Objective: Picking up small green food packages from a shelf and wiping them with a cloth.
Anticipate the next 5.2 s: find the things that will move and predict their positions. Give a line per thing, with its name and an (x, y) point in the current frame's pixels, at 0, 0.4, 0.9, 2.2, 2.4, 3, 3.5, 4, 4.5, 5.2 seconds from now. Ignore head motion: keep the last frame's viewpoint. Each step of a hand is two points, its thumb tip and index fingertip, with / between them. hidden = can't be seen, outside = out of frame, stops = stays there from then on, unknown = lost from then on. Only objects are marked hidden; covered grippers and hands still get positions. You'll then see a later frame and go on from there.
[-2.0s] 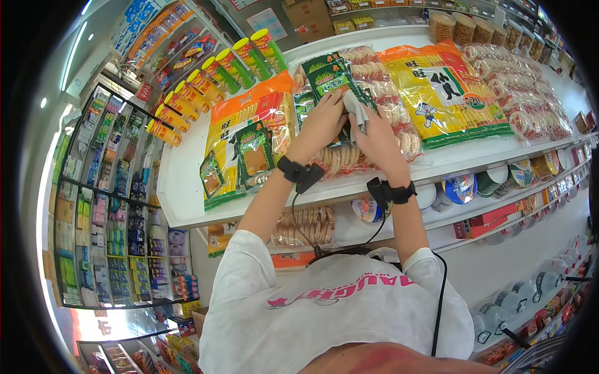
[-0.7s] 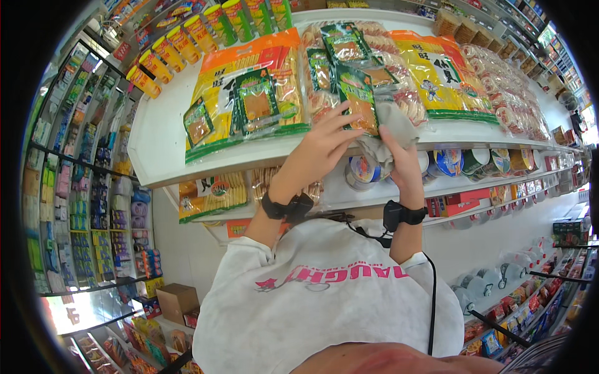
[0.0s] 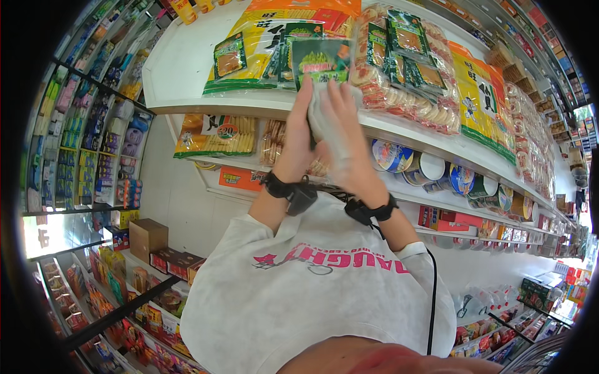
gray cloth: (328, 117) (370, 104) (355, 94) (344, 91) (350, 96) (336, 111) (385, 98) (389, 114) (356, 123) (318, 95)
small green snack packet: (321, 77) (349, 133) (346, 144) (319, 76) (307, 81) (330, 121) (348, 121) (366, 80) (326, 88) (317, 53)
left hand: (306, 93)/(319, 71) (334, 97)/(359, 86) (340, 100)/(357, 96) (309, 83)/(324, 68) (297, 78)/(304, 66) (325, 94)/(345, 88) (348, 117)/(350, 112) (349, 108)/(336, 80) (327, 99)/(323, 86) (304, 88)/(315, 54)
right hand: (332, 127)/(342, 92) (355, 109)/(372, 76) (352, 98)/(341, 78) (331, 98)/(350, 64) (333, 110)/(345, 85) (336, 111)/(340, 76) (377, 101)/(377, 88) (361, 111)/(366, 90) (353, 112)/(351, 101) (321, 101)/(317, 69)

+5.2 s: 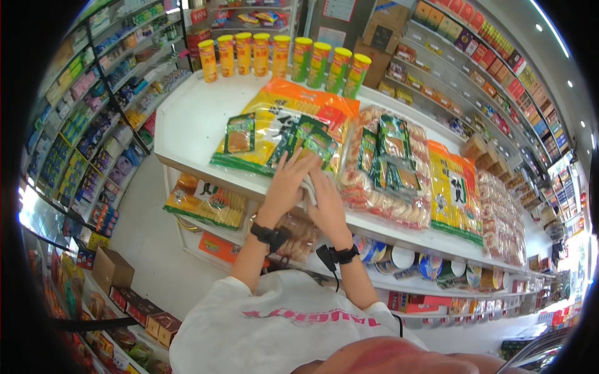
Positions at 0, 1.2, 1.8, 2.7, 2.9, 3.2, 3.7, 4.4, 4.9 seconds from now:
gray cloth: (309, 189) (398, 187) (425, 209) (408, 213) (435, 221) (391, 223) (365, 222) (320, 218) (331, 204)
small green snack packet: (314, 150) (301, 146) stops
small green snack packet: (404, 177) (404, 177) (409, 186) (404, 193) (423, 197) (348, 192) (335, 187) (346, 174) (350, 188)
left hand: (298, 180)/(313, 151) (365, 211)/(371, 184) (364, 209)/(369, 187) (364, 222)/(370, 215) (366, 220)/(372, 211) (349, 193)/(349, 182) (340, 196)/(330, 175) (304, 181)/(343, 175) (320, 188)/(341, 182)
right hand: (311, 194)/(312, 165) (393, 191)/(407, 175) (412, 209)/(422, 198) (399, 209)/(409, 205) (421, 211)/(434, 208) (384, 218)/(394, 209) (352, 217)/(358, 205) (317, 222)/(335, 178) (329, 206)/(330, 181)

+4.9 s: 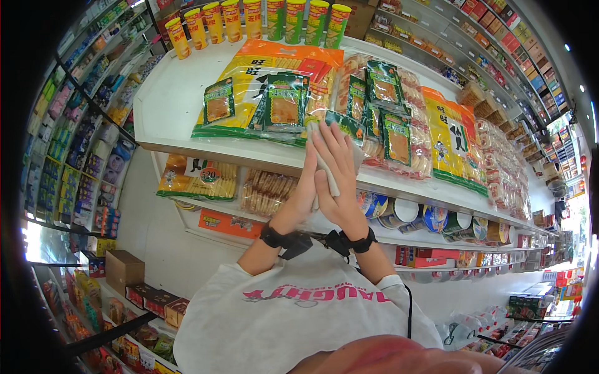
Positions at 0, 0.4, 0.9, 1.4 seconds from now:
gray cloth: (323, 159) (360, 159) (375, 156) (350, 160)
small green snack packet: (341, 138) (352, 165) (348, 152) (335, 119)
left hand: (308, 143)/(332, 135) (346, 168)/(350, 159) (329, 152)/(329, 151) (336, 153)/(329, 125)
right hand: (320, 162)/(318, 133) (370, 139)/(359, 137) (366, 144)/(370, 131) (334, 158)/(339, 135)

